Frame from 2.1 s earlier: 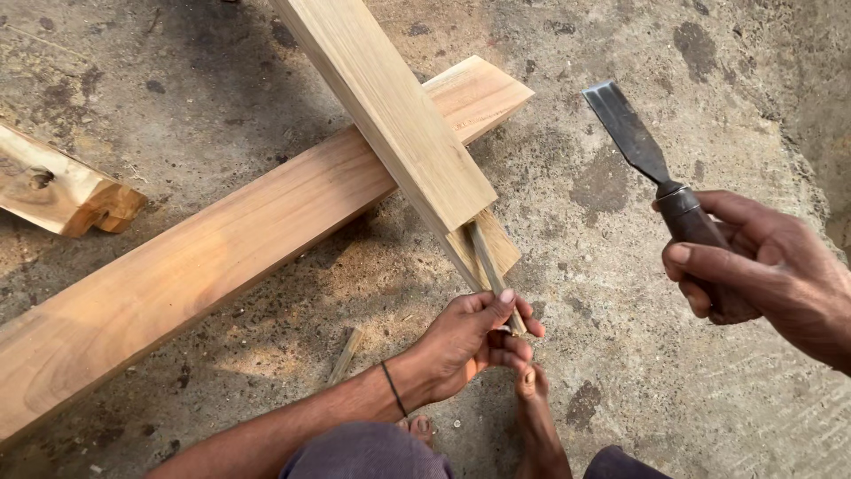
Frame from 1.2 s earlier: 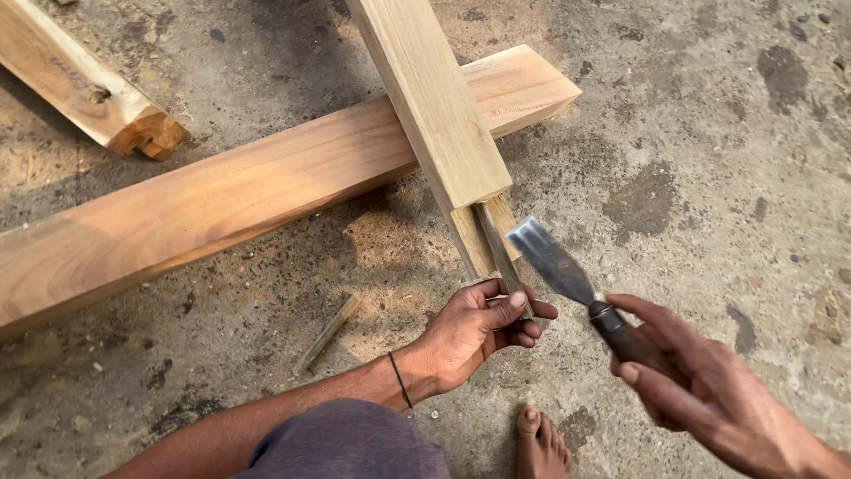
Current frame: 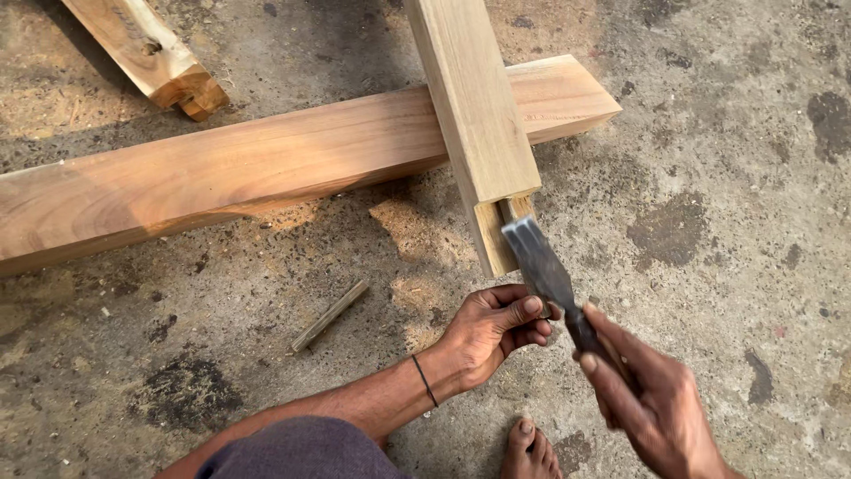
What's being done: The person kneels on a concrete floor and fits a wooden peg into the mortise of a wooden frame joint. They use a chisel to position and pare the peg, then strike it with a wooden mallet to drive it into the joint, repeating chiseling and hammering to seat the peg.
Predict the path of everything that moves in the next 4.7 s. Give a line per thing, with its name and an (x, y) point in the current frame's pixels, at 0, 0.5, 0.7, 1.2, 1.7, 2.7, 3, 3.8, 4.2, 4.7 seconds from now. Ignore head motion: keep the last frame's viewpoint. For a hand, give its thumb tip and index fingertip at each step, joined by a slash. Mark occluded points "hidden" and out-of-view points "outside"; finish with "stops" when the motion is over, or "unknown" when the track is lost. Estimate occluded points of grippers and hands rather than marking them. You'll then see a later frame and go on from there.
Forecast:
wide chisel with dark wooden handle: (573, 314) (559, 298) (557, 287) (562, 285) (559, 298) (555, 291) (548, 282) (556, 299) (557, 309) (549, 277)
thin wooden peg: (527, 258) (526, 264) (522, 260) (514, 254) (514, 257) (518, 257) (516, 250) stops
left hand: (534, 301)/(544, 299) (528, 298)/(537, 299) (524, 292)/(532, 293) (521, 294)/(535, 295) (516, 288)/(532, 292) (518, 285)/(533, 290) (521, 285)/(533, 289) (518, 286)/(527, 291) (515, 286)/(523, 293) (511, 281)/(518, 285)
right hand: (585, 357)/(590, 306) (572, 341)/(577, 294) (570, 336)/(577, 292) (581, 325)/(573, 280) (568, 336)/(567, 293) (567, 333)/(568, 291) (561, 325)/(561, 281) (562, 325)/(560, 283) (567, 329)/(564, 286) (559, 320)/(561, 282)

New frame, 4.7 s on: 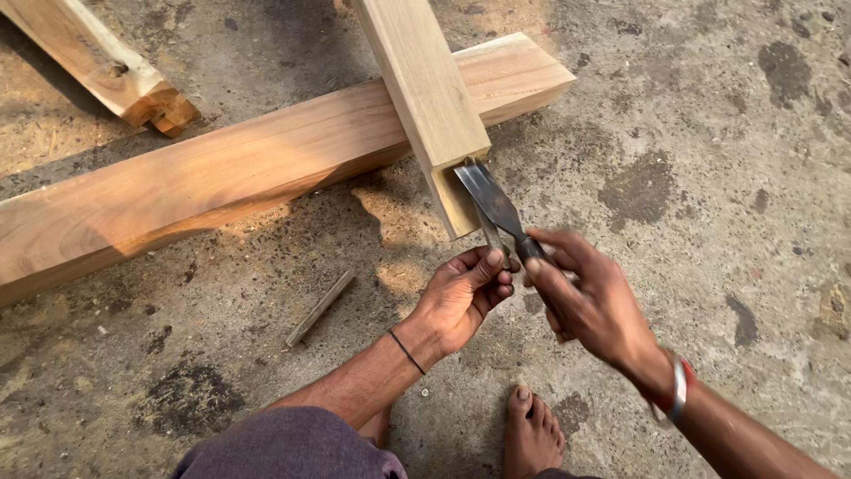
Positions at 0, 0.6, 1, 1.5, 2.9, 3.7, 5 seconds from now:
wide chisel with dark wooden handle: (524, 242) (543, 269) (530, 247) (536, 279) (533, 258) (547, 269) (527, 255)
thin wooden peg: (489, 224) (483, 221) (483, 222) (482, 219) (485, 216) (487, 217) (470, 222)
right hand: (536, 279)/(537, 246) (559, 321)/(556, 273) (549, 294)/(549, 247) (551, 317)/(551, 268) (542, 294)/(544, 252) (553, 295)/(554, 256) (550, 294)/(549, 255)

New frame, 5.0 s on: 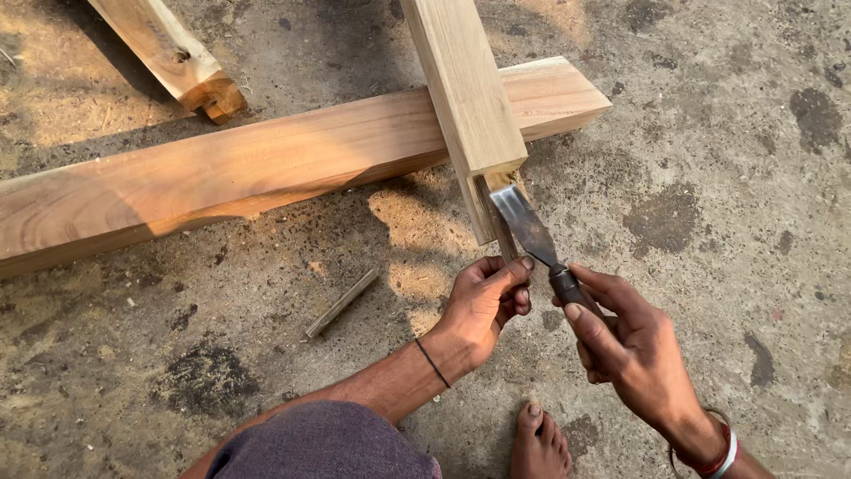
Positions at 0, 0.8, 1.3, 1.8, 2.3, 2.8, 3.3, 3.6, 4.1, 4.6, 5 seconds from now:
wide chisel with dark wooden handle: (558, 271) (565, 247) (600, 213) (591, 144) (595, 154) (583, 160) (583, 165) (601, 163) (588, 169) (590, 172) (585, 178)
thin wooden peg: (503, 234) (504, 236) (449, 175) (475, 160) (462, 178) (462, 172) (466, 172) (472, 169) (468, 166) stops
left hand: (524, 263)/(518, 267) (526, 274)/(507, 278) (435, 161)/(426, 169) (483, 105)/(476, 125) (444, 128)/(453, 147) (456, 124)/(457, 143) (463, 123)/(467, 145) (475, 115)/(475, 144) (462, 128)/(465, 150) (461, 130)/(460, 137) (460, 130)/(459, 135)
right hand: (581, 312)/(579, 274) (584, 277)/(576, 243) (681, 233)/(630, 207) (655, 100)/(610, 84) (618, 106)/(610, 106) (594, 102)/(596, 126) (587, 126)/(591, 141) (644, 111)/(641, 135) (617, 137)/(624, 148) (613, 128)/(612, 145) (614, 134)/(615, 150)

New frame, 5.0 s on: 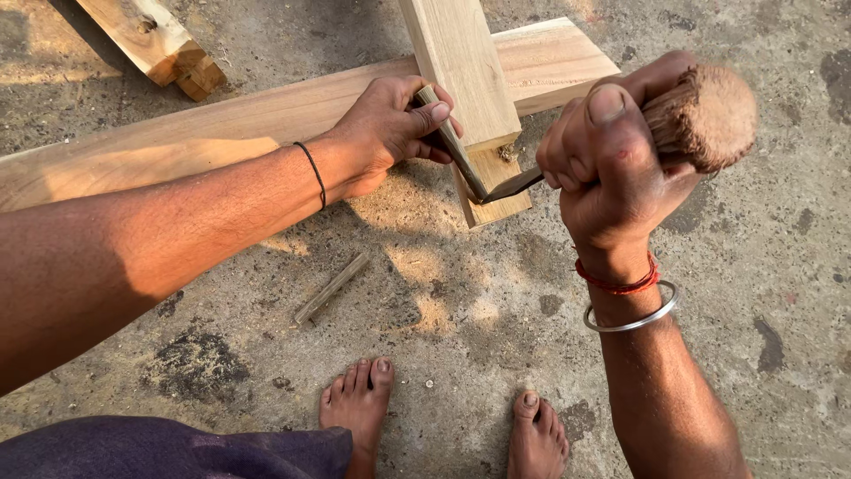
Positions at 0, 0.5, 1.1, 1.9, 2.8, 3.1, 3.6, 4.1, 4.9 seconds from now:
wide chisel with dark wooden handle: (582, 156) (572, 142) (568, 146) (577, 152) (585, 166) (626, 157) (563, 161) (561, 158) (575, 153)
thin wooden peg: (455, 144) (456, 133) (459, 133) (457, 143) (463, 143) (475, 127) (453, 136) stops
left hand: (450, 102)/(451, 108) (453, 94)/(454, 100) (450, 86)/(454, 94) (451, 111)/(456, 102) (460, 100)/(464, 109) (469, 83)/(469, 95) (442, 94)/(453, 100) stops
right hand: (615, 104)/(617, 123) (592, 110)/(597, 121) (604, 107)/(607, 108) (606, 97)/(608, 123) (624, 103)/(623, 131) (593, 121)/(632, 84) (630, 115)/(626, 123) (607, 84)/(625, 70) (614, 75)/(622, 101)

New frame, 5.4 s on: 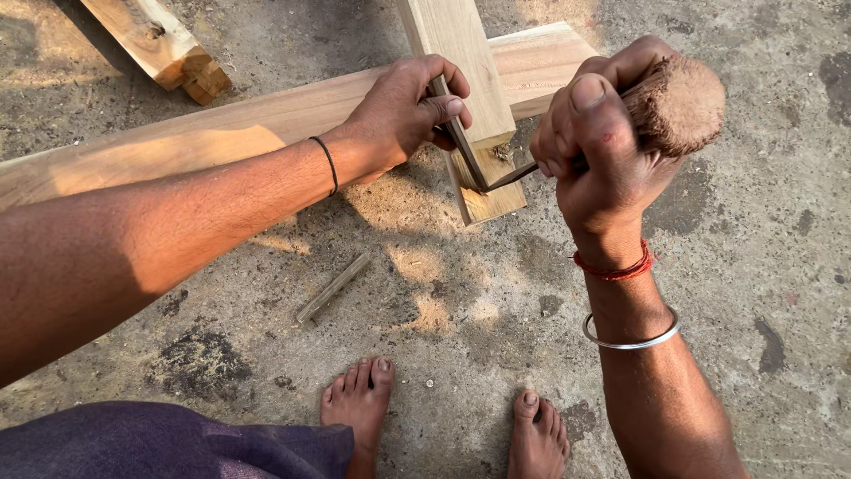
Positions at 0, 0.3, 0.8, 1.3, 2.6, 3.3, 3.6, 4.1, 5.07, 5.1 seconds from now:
wide chisel with dark wooden handle: (569, 152) (562, 169) (571, 153) (550, 167) (574, 148) (567, 154) (631, 143) (578, 164) (578, 154) (578, 152)
thin wooden peg: (460, 136) (464, 133) (455, 135) (460, 136) (443, 144) (447, 148) (464, 130) (425, 144) (258, 282) (258, 282)
left hand: (461, 97)/(464, 98) (473, 91)/(474, 92) (462, 93)/(466, 99) (466, 94)/(468, 101) (429, 123)/(438, 127) (437, 125)/(443, 127) (446, 104)/(447, 104) (399, 111)/(401, 121) (366, 257)/(347, 251) (368, 269)/(347, 260)
right hand: (589, 98)/(600, 121) (589, 130)/(604, 137) (602, 110)/(608, 122) (553, 124)/(574, 129) (596, 89)/(610, 115) (582, 99)/(592, 123) (611, 75)/(619, 65) (599, 110)/(610, 132) (597, 96)/(611, 111) (597, 96)/(610, 111)

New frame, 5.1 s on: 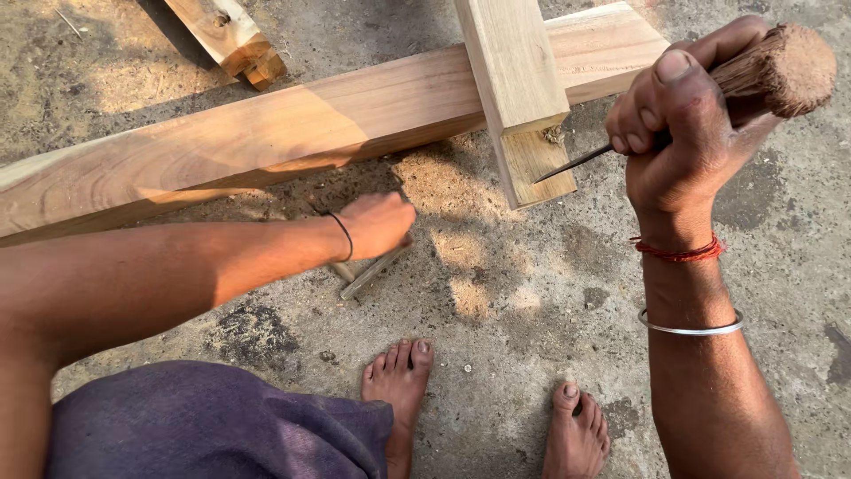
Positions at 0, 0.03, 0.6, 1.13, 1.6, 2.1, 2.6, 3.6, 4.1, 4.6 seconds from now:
wide chisel with dark wooden handle: (645, 133) (645, 132) (642, 131) (627, 121) (619, 113) (611, 128) (643, 197) (669, 242) (624, 330) (610, 319)
thin wooden peg: (375, 269) (374, 268) (456, 206) (189, 10) outside outside outside (547, 184) stops
left hand: (409, 241)/(391, 234) (411, 253)/(391, 244) (464, 186)/(462, 204) (436, 346)/(422, 323) (433, 367)/(430, 327) (432, 366)/(428, 331) (421, 366)/(421, 330) (541, 234)/(559, 233) (552, 249)/(564, 246) (551, 252)/(564, 248)
right hand: (671, 71)/(684, 87) (671, 70)/(684, 87) (671, 62)/(670, 81) (636, 53)/(636, 77) (630, 58)/(632, 68) (612, 97)/(614, 108) (673, 253)/(649, 195) (679, 313)/(692, 248) (628, 383)/(651, 329) (617, 385)/(637, 338)

